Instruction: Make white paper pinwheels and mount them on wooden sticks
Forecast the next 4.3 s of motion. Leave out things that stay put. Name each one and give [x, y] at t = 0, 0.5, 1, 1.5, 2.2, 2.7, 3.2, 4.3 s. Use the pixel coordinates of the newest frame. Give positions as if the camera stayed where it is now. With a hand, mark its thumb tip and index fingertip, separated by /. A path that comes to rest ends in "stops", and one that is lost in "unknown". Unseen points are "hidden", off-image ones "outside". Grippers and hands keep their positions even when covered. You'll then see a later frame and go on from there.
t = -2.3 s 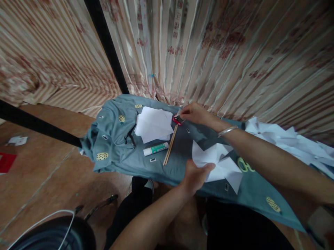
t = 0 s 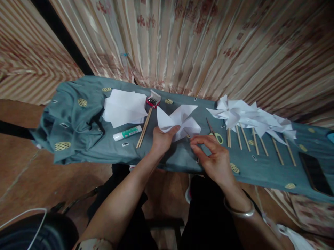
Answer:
white paper pinwheel: [180, 124] [185, 127] [186, 128] [186, 129] [186, 131] stops
left hand: [180, 126]/[176, 125] [188, 131]/[184, 131] [189, 132]/[185, 132] [189, 135]/[185, 136] [190, 137]/[188, 136] [189, 137]/[185, 139] [190, 139]/[186, 139] [190, 137]/[185, 135]
right hand: [194, 145]/[190, 147] [189, 135]/[189, 136] [190, 135]/[190, 135] [190, 138]/[191, 137] [191, 139]/[192, 138] [191, 139]/[193, 138] [191, 140]/[192, 138] [191, 137]/[201, 121]

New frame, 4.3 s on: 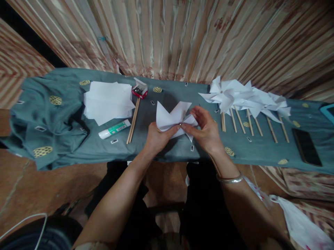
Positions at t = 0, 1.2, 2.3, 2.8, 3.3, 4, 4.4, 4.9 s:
right hand: [181, 126]/[192, 108] [182, 126]/[193, 106] [177, 124]/[194, 105] [177, 124]/[193, 104] [176, 124]/[190, 104] [175, 123]/[186, 107] [175, 124]/[185, 110] [174, 124]/[183, 111]

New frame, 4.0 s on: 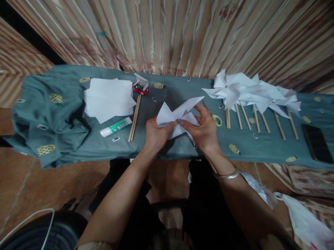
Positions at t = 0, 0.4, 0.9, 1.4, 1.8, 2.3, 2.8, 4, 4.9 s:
white paper pinwheel: [177, 119] [176, 119] [176, 120] [176, 119] [176, 120] [175, 121] [174, 122] [181, 117] [184, 120]
small metal thumbtack: [177, 121] [177, 121] [177, 121] [176, 121] [177, 122] [176, 123] [175, 125] [183, 117] [186, 120]
wooden stick: [136, 119] [136, 119] [136, 119] [136, 119] [136, 119] [136, 119] [136, 119] [137, 103] [145, 116]
left hand: [178, 122]/[173, 122] [178, 122]/[173, 122] [177, 121]/[174, 122] [176, 122]/[172, 122] [177, 123]/[173, 121] [179, 122]/[173, 121] [173, 123]/[171, 123] [137, 114]/[140, 106] [144, 117]/[148, 113]
right hand: [178, 120]/[189, 102] [177, 120]/[187, 106] [176, 120]/[185, 107] [177, 120]/[184, 107] [177, 121]/[185, 108] [176, 123]/[184, 110] [175, 124]/[182, 112] [182, 116]/[187, 108] [187, 119]/[191, 110]

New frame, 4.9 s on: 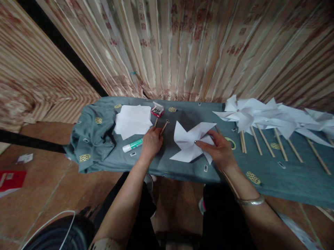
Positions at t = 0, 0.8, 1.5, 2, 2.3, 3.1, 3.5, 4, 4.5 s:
white paper pinwheel: [194, 142] [191, 140] [187, 143] [198, 146] [197, 154] [206, 163] stops
small metal thumbtack: [195, 142] [193, 140] [189, 144] hidden hidden hidden hidden hidden hidden
wooden stick: [160, 135] [175, 140] [175, 140] [171, 138] [180, 144] [187, 154] [191, 153] [195, 153] [197, 153]
left hand: [159, 136]/[162, 132] [178, 131]/[181, 141] [188, 144]/[184, 139] [172, 128]/[179, 132] [184, 146]/[184, 142] [193, 155]/[191, 156] [194, 158]/[191, 162] [195, 160]/[191, 161] [196, 160]/[190, 163]
right hand: [195, 142]/[201, 133] [193, 140]/[198, 131] [189, 145]/[190, 142] [200, 148]/[202, 150] [206, 158]/[200, 157] [217, 162]/[209, 157] [216, 159]/[209, 156] [215, 160]/[211, 156] [214, 161]/[212, 156]

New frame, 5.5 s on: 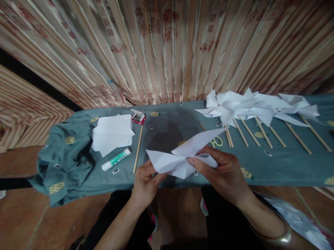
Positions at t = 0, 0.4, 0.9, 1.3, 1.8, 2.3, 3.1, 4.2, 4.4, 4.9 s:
white paper pinwheel: [185, 159] [183, 155] [184, 157] [186, 159] [177, 162] stops
wooden stick: hidden hidden hidden [172, 182] [176, 193] [181, 199] [183, 197] [180, 197] stops
left hand: [170, 169]/[167, 182] [171, 169]/[174, 175] [174, 172]/[175, 180] [176, 188]/[177, 183] [180, 199]/[181, 192] [187, 197]/[186, 195] [187, 196]/[187, 195] [183, 196]/[191, 200] stops
right hand: [189, 159]/[193, 167] [185, 155]/[187, 154] [185, 159]/[188, 157] [187, 161]/[188, 155] [179, 163]/[178, 158] [179, 164]/[181, 161] [178, 163]/[181, 159] [178, 163]/[184, 160] [178, 162]/[185, 159] [178, 163]/[182, 159]

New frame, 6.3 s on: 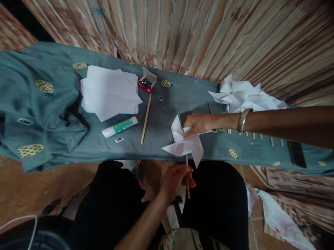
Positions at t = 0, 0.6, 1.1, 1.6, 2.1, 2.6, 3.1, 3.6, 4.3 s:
white paper pinwheel: [184, 140] [186, 139] [189, 137] [191, 134] [213, 102] [216, 93] [217, 88] [213, 96] [216, 93]
small metal thumbtack: hidden hidden [189, 136] [190, 134] [213, 102] [214, 93] [212, 89] [213, 96] [212, 93]
wooden stick: [187, 167] [186, 167] [185, 164] [187, 163] [201, 137] [202, 125] [198, 133] [198, 131] [199, 122]
left hand: [193, 167]/[193, 172] [193, 168]/[192, 169] [191, 165]/[190, 164] [193, 172]/[188, 169] [209, 152]/[199, 146] [208, 137]/[201, 133] [201, 131]/[199, 132] [202, 134]/[198, 132] [201, 133]/[199, 130]
right hand: [186, 139]/[190, 137] [187, 140]/[194, 138] [207, 128]/[206, 121] [215, 133]/[211, 129] [236, 128]/[225, 121] [220, 126]/[216, 120] [214, 123]/[206, 118] [234, 112]/[232, 106] [215, 125]/[209, 122]

